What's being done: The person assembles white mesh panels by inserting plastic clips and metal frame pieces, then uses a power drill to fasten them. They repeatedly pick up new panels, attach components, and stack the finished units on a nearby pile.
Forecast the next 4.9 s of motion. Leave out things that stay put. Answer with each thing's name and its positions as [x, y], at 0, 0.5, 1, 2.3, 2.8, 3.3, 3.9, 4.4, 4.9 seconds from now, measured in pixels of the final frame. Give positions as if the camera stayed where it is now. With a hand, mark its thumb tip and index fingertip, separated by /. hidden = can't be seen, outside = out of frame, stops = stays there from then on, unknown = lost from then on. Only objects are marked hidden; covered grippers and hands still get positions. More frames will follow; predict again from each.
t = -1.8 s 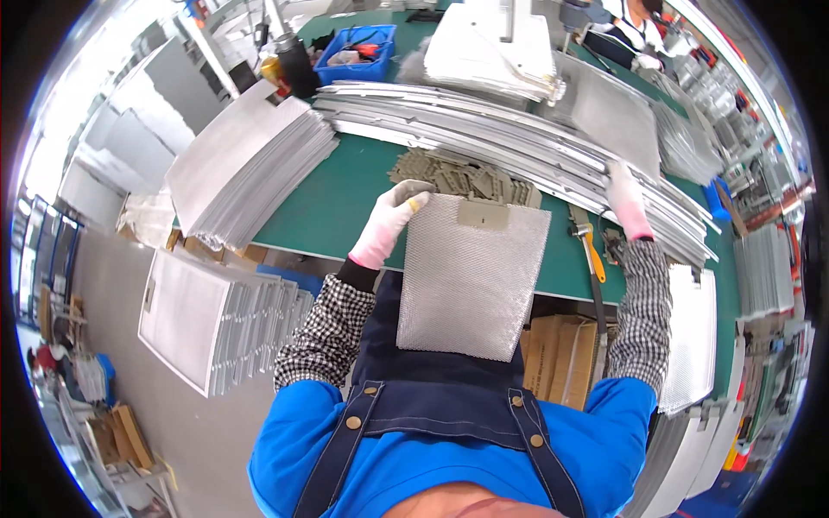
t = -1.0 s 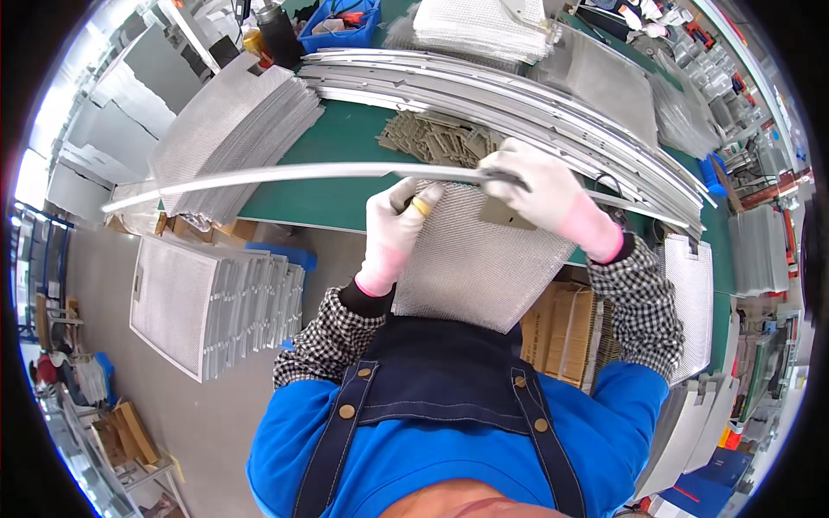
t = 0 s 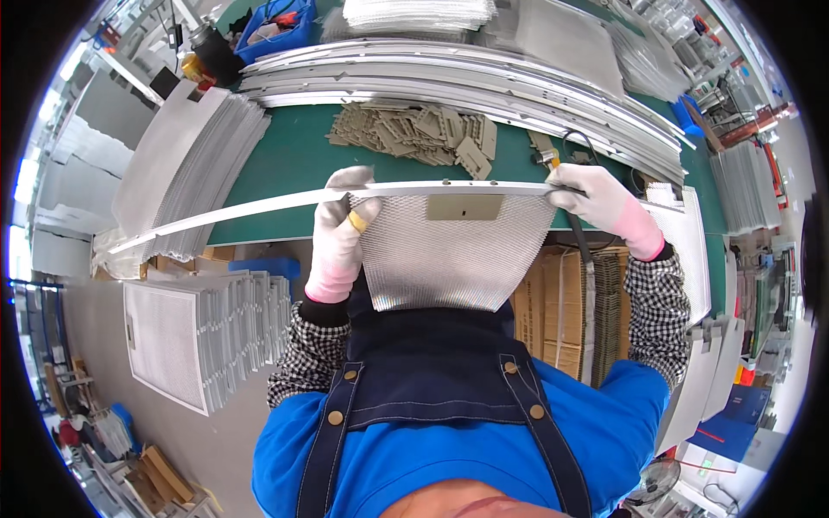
mesh filter panel with olive plastic clip: [448, 250] [445, 250] [458, 225] [430, 236] [440, 226] [479, 195] [480, 174] [486, 142] [509, 139]
aluminium frame strip: [395, 189] [403, 185] [425, 127] [388, 138] [351, 124] [437, 58] [398, 38] outside outside
left hand: [378, 206]/[363, 168] [369, 213]/[367, 177] [365, 157]/[342, 150] [353, 157]/[331, 158] [359, 167]/[352, 169] [398, 187]/[401, 177] [372, 129]/[378, 121] [346, 144]/[353, 129] [371, 176]/[379, 172]
right hand: [550, 199]/[550, 187] [522, 193]/[528, 180] [544, 139]/[532, 133] [502, 215]/[490, 198] [517, 234]/[500, 223] [556, 229]/[541, 213] [551, 216]/[535, 194] [563, 199]/[545, 176] [579, 195]/[568, 179]

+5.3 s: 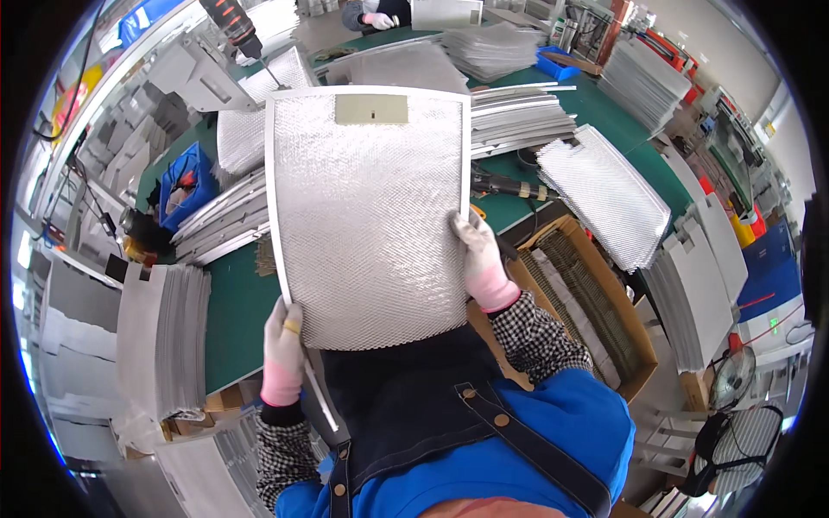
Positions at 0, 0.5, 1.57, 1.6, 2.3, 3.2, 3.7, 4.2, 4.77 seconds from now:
mesh filter panel with olive plastic clip: [370, 220] [385, 309] [410, 329] [409, 329] [348, 300] [365, 347] [347, 359] [347, 360] [368, 333]
aluminium frame strip: [272, 97] [398, 190] [365, 424] [364, 424] [316, 187] [316, 440] [317, 449] [315, 447] [318, 406]
left hand: [295, 303]/[304, 295] [288, 315]/[291, 313] [305, 313]/[307, 302] [303, 313]/[306, 301] [251, 354]/[258, 360] [290, 311]/[286, 295] [304, 312]/[297, 302] [313, 311]/[312, 302] [372, 263]/[369, 256]
right hand: [456, 214]/[441, 206] [455, 372]/[459, 369] [340, 295]/[352, 282] [339, 295]/[351, 283] [415, 327]/[408, 314] [335, 301]/[317, 282] [326, 303]/[322, 293] [332, 302]/[335, 290] [387, 260]/[387, 254]

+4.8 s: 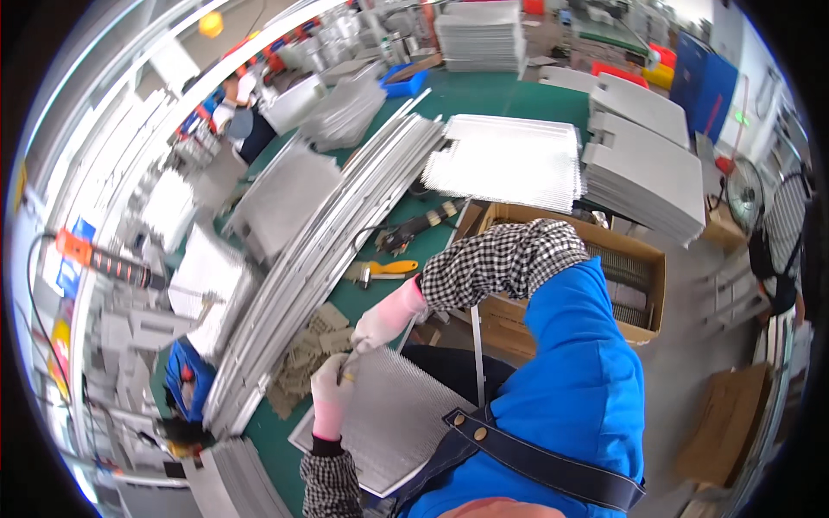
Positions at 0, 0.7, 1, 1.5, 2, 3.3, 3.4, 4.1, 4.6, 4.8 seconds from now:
mesh filter panel with olive plastic clip: [386, 417] [398, 438] [381, 474] [278, 400] [353, 396] [369, 399] [367, 402] [374, 396] [367, 410] [365, 408]
aluminium frame strip: [382, 493] [397, 508] [432, 426] [294, 310] [445, 370] [433, 389] [429, 393] [421, 400] stops
left hand: [352, 364]/[348, 359] [365, 390]/[347, 357] [321, 449]/[318, 446] [216, 464]/[207, 449] [304, 441]/[303, 441] [314, 405]/[297, 391] [315, 412]/[298, 399] [335, 394]/[266, 401] [318, 434]/[300, 419] [311, 431]/[294, 419]
right hand: [361, 354]/[362, 347] [373, 381]/[372, 361] [453, 405]/[447, 392] [288, 344]/[279, 326] [321, 323]/[321, 314] [325, 384]/[319, 372] [326, 383]/[321, 374] [353, 368]/[328, 378] [344, 386]/[322, 394] [332, 395]/[315, 391]

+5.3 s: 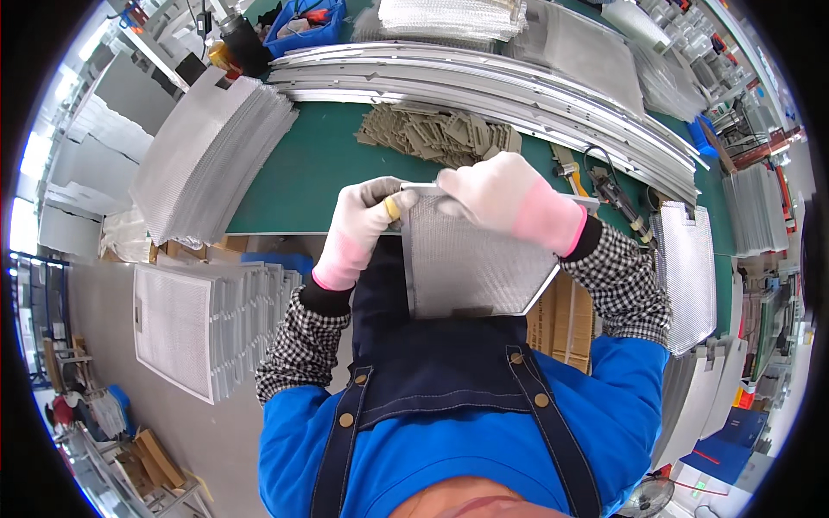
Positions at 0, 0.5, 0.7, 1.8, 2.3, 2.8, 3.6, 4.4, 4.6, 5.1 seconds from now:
mesh filter panel with olive plastic clip: [477, 256] [488, 258] [458, 202] [349, 132] [345, 137] [347, 134] [362, 123] [366, 117] [369, 117] [356, 129]
aluminium frame strip: [525, 312] [530, 317] [419, 282] [286, 175] [283, 176] [289, 171] [306, 145] [299, 153] stops
black-handled hammer: [571, 185] [571, 185] [572, 179] [577, 76] [545, 39] [554, 156] [547, 214] stops
orange power screwdriver with grey screw feeder: hidden hidden hidden hidden hidden hidden outside [604, 31] [645, 52] outside
left hand: [417, 193]/[418, 193] [432, 183]/[440, 183] [482, 98]/[474, 89] [489, 122]/[465, 97] [493, 114]/[465, 94] [482, 113]/[461, 102] [504, 129]/[487, 108] [505, 134]/[501, 113] [508, 144]/[501, 133] [510, 141]/[492, 104]
right hand: [444, 208]/[455, 187] [457, 213]/[474, 188] [501, 153]/[507, 129] [561, 101]/[550, 76] [558, 79]/[540, 54] [542, 153]/[543, 134] unknown

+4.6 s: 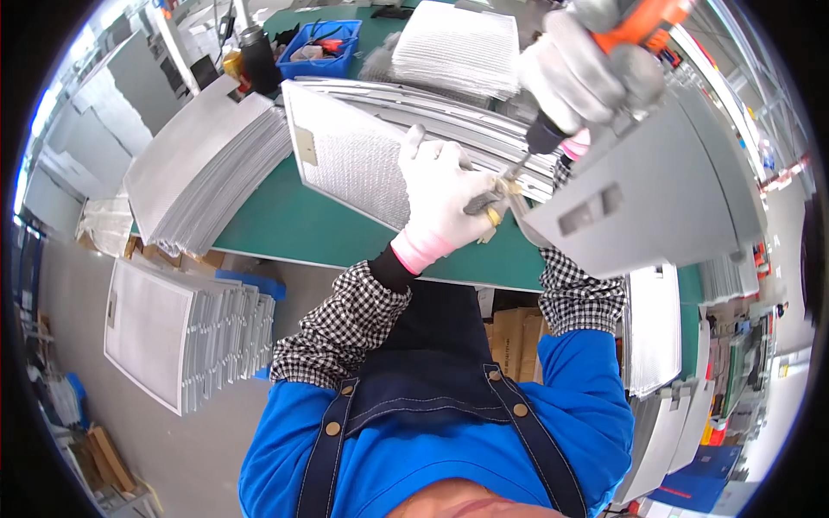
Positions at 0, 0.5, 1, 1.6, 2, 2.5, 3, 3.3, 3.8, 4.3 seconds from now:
mesh filter panel with olive plastic clip: [376, 162] [362, 170] [330, 269] [440, 270] [438, 273] [437, 279] [438, 290] [409, 298] [411, 250] [343, 219]
aluminium frame strip: [304, 183] [301, 184] [305, 171] [538, 234] [529, 229] [529, 254] [519, 268] [519, 244] [519, 205] [388, 114]
orange power screwdriver with grey screw feeder: [628, 136] [524, 89] [529, 196] [491, 132] [468, 120] [456, 143] [433, 158] [524, 213] [493, 101] hidden
left hand: [496, 201]/[493, 191] [498, 198]/[487, 165] [197, 236]/[216, 222] [419, 223]/[409, 210] [429, 235]/[429, 218] [408, 244]/[427, 211] [417, 261]/[420, 243] [419, 271]/[427, 253] [354, 226]/[347, 206] [277, 196]/[285, 195]
right hand: [519, 41]/[524, 10] [562, 54]/[574, 24] [623, 36]/[599, 7] [562, 2]/[549, 1] outside [528, 5]/[498, 23] [487, 105]/[487, 51] [428, 118]/[419, 76] [574, 65]/[574, 42] [606, 83]/[609, 73]

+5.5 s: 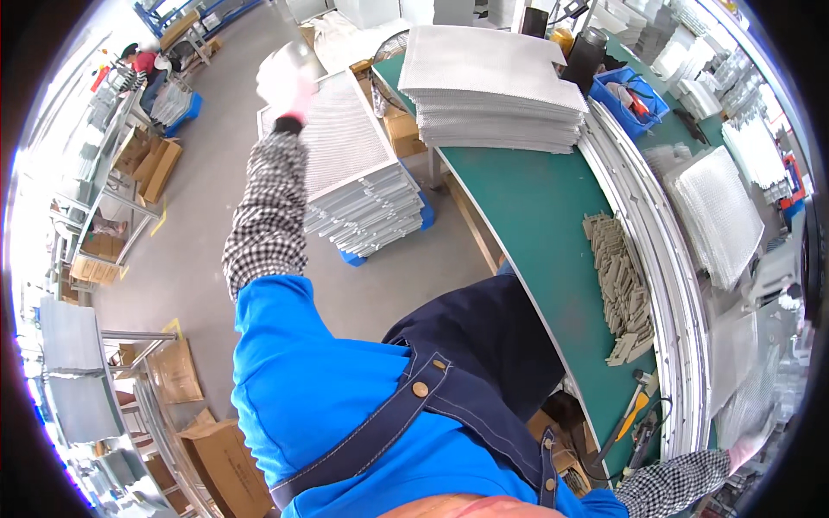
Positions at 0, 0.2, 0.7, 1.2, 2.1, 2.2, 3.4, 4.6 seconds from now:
notched fine mesh sheet: [490, 67] [490, 67] [441, 56] [622, 202] [589, 341] [589, 342] [619, 343] [575, 343]
notched fine mesh sheet: [732, 363] [732, 363] hidden hidden [551, 349] [551, 350] [553, 326] [550, 342]
notched shiny corrugated mesh sheet: [719, 214] [719, 214] [719, 214] [719, 214] [719, 214] [719, 214] [712, 202] [564, 343]
left hand: [313, 60]/[296, 54] [536, 79]/[550, 63] [612, 59]/[607, 27] [663, 26]/[695, 15] [604, 207]/[627, 250] [603, 207]/[627, 250] [594, 221]/[610, 244] [592, 206]/[618, 250]
right hand: [768, 413]/[774, 402] [752, 453]/[765, 430] [729, 427]/[742, 403] [711, 464]/[725, 443] [585, 397]/[590, 382] [585, 397]/[590, 382] [752, 226]/[758, 225] [572, 407]/[582, 393]

